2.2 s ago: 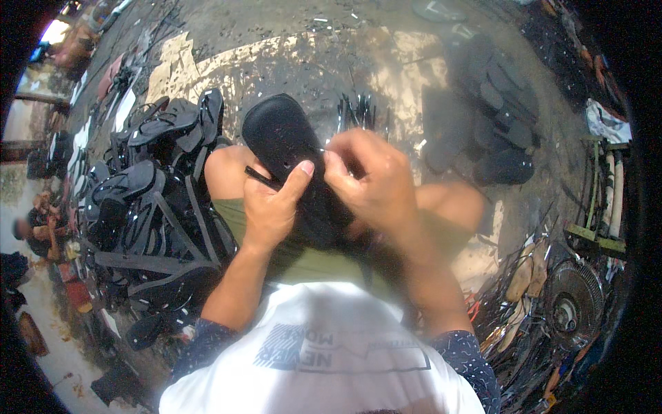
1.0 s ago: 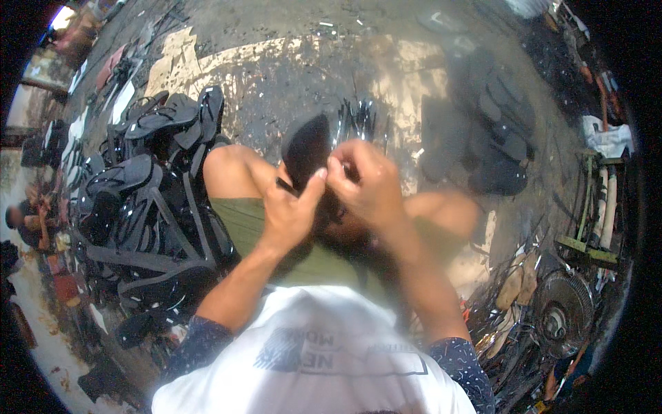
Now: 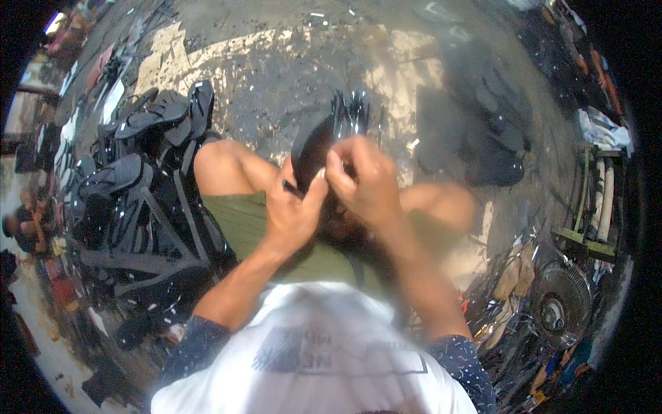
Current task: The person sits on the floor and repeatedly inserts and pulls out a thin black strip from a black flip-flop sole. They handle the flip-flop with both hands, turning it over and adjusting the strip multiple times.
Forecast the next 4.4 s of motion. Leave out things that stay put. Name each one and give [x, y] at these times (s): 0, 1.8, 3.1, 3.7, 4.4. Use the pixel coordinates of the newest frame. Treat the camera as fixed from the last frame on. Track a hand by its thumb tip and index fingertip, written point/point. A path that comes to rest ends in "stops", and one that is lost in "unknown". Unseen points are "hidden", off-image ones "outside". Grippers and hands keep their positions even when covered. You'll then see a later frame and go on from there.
black flip-flop: [318, 174] [326, 221] [337, 158] [332, 156] [325, 150]
left hand: [323, 174]/[316, 153] [333, 212]/[343, 195] [333, 176]/[332, 147] [328, 178]/[323, 138] [326, 172]/[309, 146]
right hand: [333, 155]/[340, 149] [350, 193]/[347, 184] [342, 173]/[353, 170] [340, 169]/[348, 166] [343, 165]/[350, 160]

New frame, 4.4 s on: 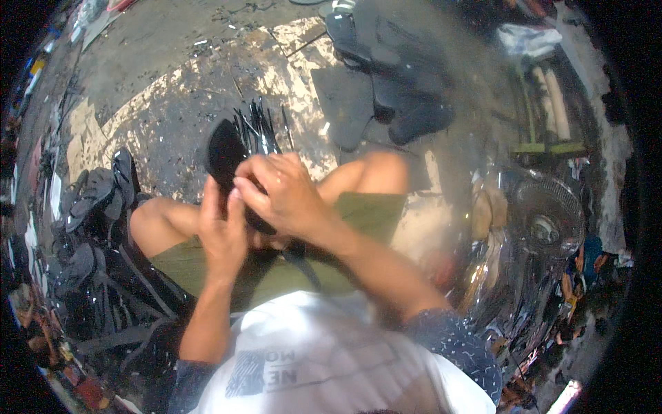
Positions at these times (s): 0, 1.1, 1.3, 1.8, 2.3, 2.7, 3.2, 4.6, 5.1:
black flip-flop: [234, 174] [104, 325] stops
black flip-flop: [422, 122] [422, 122] [422, 122] [422, 122] [342, 177] [271, 226] [206, 273] [217, 210] [232, 187]
pair of thin black strap strips: hidden [262, 135] [228, 166] [180, 211] [196, 183] [188, 194] hidden [202, 209] hidden
left hand: [235, 197]/[214, 178] [155, 243]/[134, 223] [169, 204]/[159, 185] [145, 219]/[140, 204] [183, 195]/[179, 176] [188, 204]/[184, 184] [188, 248]/[156, 220] [197, 217]/[179, 196] [223, 218]/[201, 183]
right hand: [241, 186]/[247, 177] [268, 148]/[275, 141] [238, 166]/[242, 160] [240, 135]/[246, 130] [214, 182]/[209, 168] [212, 205]/[196, 194] [368, 376]/[312, 395] [210, 211]/[213, 202] [222, 192]/[229, 183]

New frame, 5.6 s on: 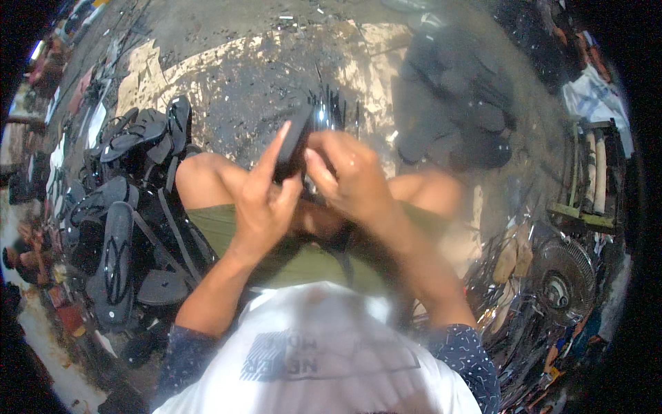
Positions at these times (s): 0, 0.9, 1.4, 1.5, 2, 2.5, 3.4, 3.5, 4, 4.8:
black flip-flop: [294, 147] [302, 139] [306, 138] [305, 136] [316, 143] [282, 139] [317, 151] [315, 151] [277, 161] [270, 165]
pair of thin black strap strips: hidden hidden hidden hidden hidden [303, 130] [318, 175] [358, 163] [290, 217] [292, 189]
left hand: [289, 177]/[282, 125] [304, 156]/[295, 111] [307, 155]/[299, 113] [308, 154]/[299, 114] [310, 159]/[304, 121] [260, 135]/[250, 112] [293, 186]/[304, 180] [290, 190]/[300, 166] [252, 121]/[266, 105] [280, 163]/[274, 146]
right hand: [315, 155]/[319, 145] [315, 132]/[325, 127] [320, 136]/[327, 129] [322, 140]/[329, 130] [324, 144]/[331, 137] [328, 151]/[346, 124] [331, 150]/[318, 153] [329, 151]/[318, 158] [314, 159]/[303, 150] [304, 154]/[311, 147]

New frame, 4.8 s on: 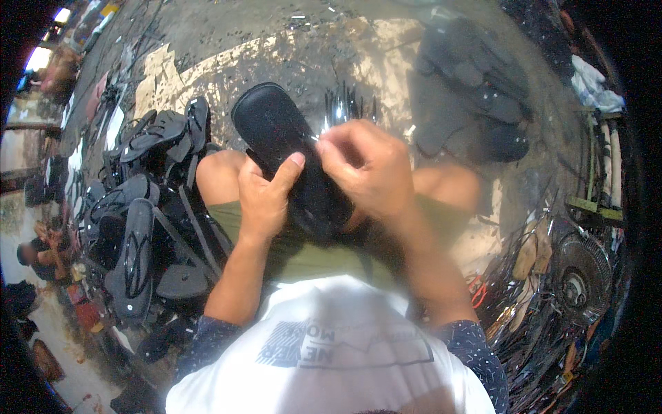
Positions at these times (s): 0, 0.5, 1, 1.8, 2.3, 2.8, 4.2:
black flip-flop: [291, 157] [297, 150] [300, 150] [321, 151] [322, 149] [316, 150] [138, 261]
pair of thin black strap strips: [313, 181] [322, 178] [326, 183] [338, 185] [332, 177] [324, 161] [137, 267]
left hand: [301, 156]/[295, 140] [312, 163]/[307, 150] [312, 166]/[305, 144] [328, 183]/[307, 135] [324, 173]/[319, 152] [314, 173]/[293, 142] [249, 161]/[235, 135]
right hand: [324, 146]/[331, 139] [326, 148]/[337, 139] [323, 147]/[331, 138] [332, 152]/[333, 145] [328, 168]/[339, 164] [327, 162]/[337, 153] [348, 103]/[353, 98]

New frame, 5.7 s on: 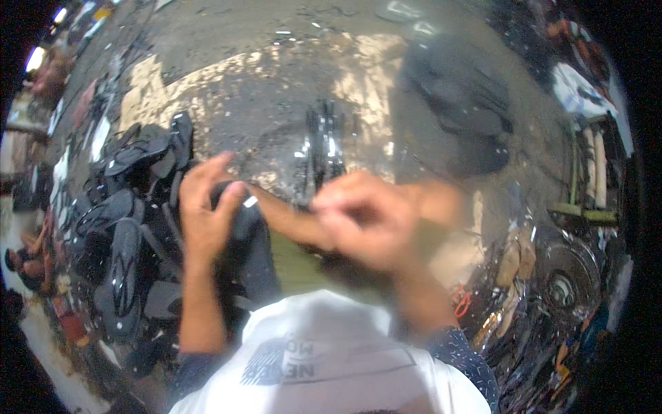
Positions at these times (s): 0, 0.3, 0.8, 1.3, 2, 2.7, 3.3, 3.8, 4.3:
black flip-flop: [246, 243] [251, 248] [244, 197] [273, 191] [283, 163] [310, 189] [307, 204] [302, 139] [418, 143]
pair of thin black strap strips: [312, 207] [290, 203] [260, 196] [277, 186] [297, 174] hidden hidden hidden [332, 88]
left hand: [241, 188]/[224, 157] [233, 221]/[213, 191] [253, 202]/[244, 175] [275, 211]/[264, 171] [288, 188]/[277, 147] [277, 194]/[281, 167] [264, 191]/[266, 174] [257, 160]/[240, 147] [322, 145]/[322, 122]
right hand: [320, 218]/[322, 205] [443, 376]/[408, 383] [274, 207]/[281, 198] [286, 202]/[295, 195] [301, 174]/[309, 164] [317, 188]/[321, 183] [319, 177]/[322, 163] [340, 178]/[317, 193] [367, 132]/[363, 126]

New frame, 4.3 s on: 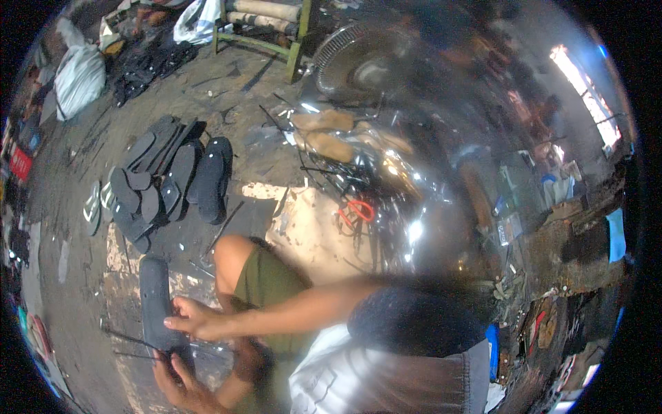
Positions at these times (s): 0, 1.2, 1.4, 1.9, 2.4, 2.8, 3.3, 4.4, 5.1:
black flip-flop: [158, 310] [176, 403] [183, 399] [177, 400] [173, 396] [176, 395] [182, 386] [182, 376] [197, 381]
pair of thin black strap strips: [132, 344] [201, 377] [199, 378] [182, 390] [185, 384] [186, 385] [194, 387] [198, 379] [190, 365]
left hand: [172, 361]/[157, 354] [163, 401]/[155, 392] [176, 396]/[167, 390] [180, 392]/[171, 391] [185, 389]/[178, 388] [186, 388]/[177, 386] [202, 384]/[173, 380] [199, 382]/[177, 380] outside
right hand: [166, 322]/[166, 315] [160, 334]/[155, 315] [160, 356]/[155, 348] [172, 385]/[166, 380] [172, 388]/[168, 383] [176, 382]/[170, 376] [179, 384]/[179, 379] [191, 381]/[185, 375] [175, 337]/[165, 339]

